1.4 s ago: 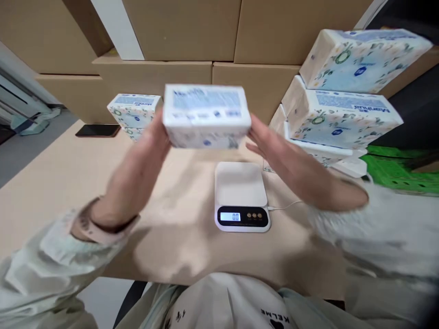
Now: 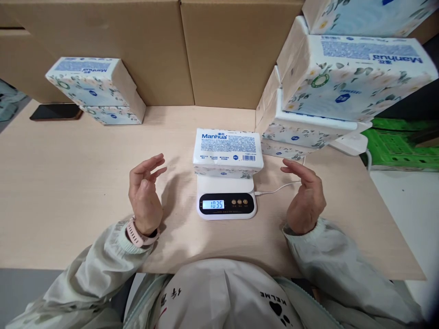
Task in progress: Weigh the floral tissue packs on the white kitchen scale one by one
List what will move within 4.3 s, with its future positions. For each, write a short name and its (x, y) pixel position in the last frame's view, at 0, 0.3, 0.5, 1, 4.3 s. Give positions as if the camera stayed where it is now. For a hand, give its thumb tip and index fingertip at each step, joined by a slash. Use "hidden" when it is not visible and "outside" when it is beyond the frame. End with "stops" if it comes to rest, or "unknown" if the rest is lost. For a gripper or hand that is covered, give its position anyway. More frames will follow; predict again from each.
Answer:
floral tissue pack: (91, 81) (91, 81) (91, 81) (91, 81) (134, 88)
left hand: (149, 177)/(155, 163) (149, 176)/(156, 163) (150, 176)/(157, 163) (150, 175)/(157, 164) (21, 74)/(103, 83)
right hand: (304, 189)/(292, 164) (301, 189)/(281, 171) (300, 188)/(282, 175) (295, 187)/(278, 176) unknown

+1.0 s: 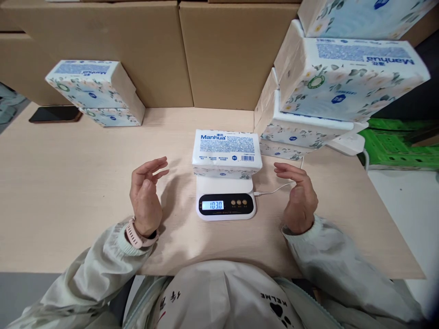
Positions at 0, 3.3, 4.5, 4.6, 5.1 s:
floral tissue pack: (90, 84) (133, 90) (225, 154) stops
left hand: (149, 176)/(157, 165) (22, 76)/(103, 86) (150, 182)/(151, 160) (149, 182)/(152, 160) (152, 182)/(155, 162)

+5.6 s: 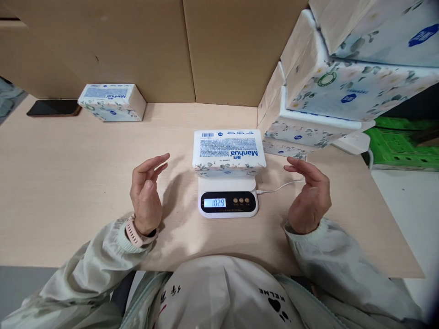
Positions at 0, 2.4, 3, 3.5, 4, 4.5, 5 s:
floral tissue pack: (112, 101) (112, 101) (112, 101) (161, 119) (227, 147) (229, 159) (229, 159)

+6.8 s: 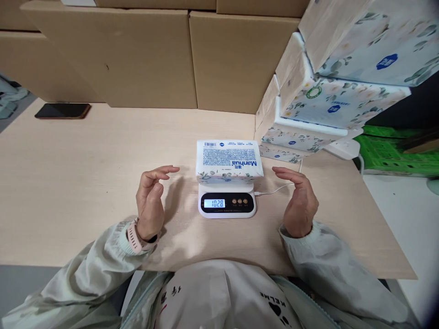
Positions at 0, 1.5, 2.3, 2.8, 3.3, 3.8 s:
floral tissue pack: hidden hidden (257, 160) (232, 161) stops

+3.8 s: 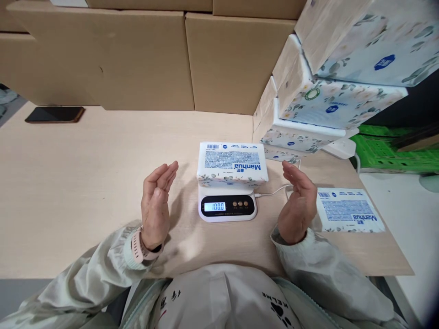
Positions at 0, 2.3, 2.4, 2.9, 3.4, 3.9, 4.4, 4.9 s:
floral tissue pack: (373, 40) (373, 40) (373, 40) (338, 72) (307, 99) (226, 159) (231, 158) (231, 158)
floral tissue pack: (232, 164) (124, 120) (120, 117) (123, 116) stops
left hand: (158, 185)/(167, 168) (113, 119)/(105, 119) unknown
right hand: (296, 198)/(290, 166) (123, 122)/(131, 124) (109, 116)/(120, 117) unknown

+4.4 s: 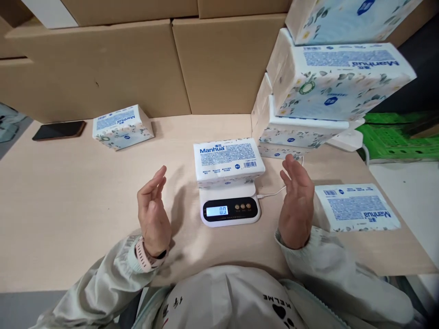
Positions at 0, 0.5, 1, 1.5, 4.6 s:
floral tissue pack: (354, 207) (354, 207) (354, 207) (354, 207) (307, 174)
left hand: (156, 199)/(164, 180) (151, 203)/(164, 180) (152, 204)/(166, 180) (154, 204)/(167, 181) (274, 212)/(277, 174)
right hand: (293, 196)/(295, 162) (296, 202)/(297, 165) (296, 206)/(297, 166) (296, 204)/(296, 164) (348, 203)/(342, 156)

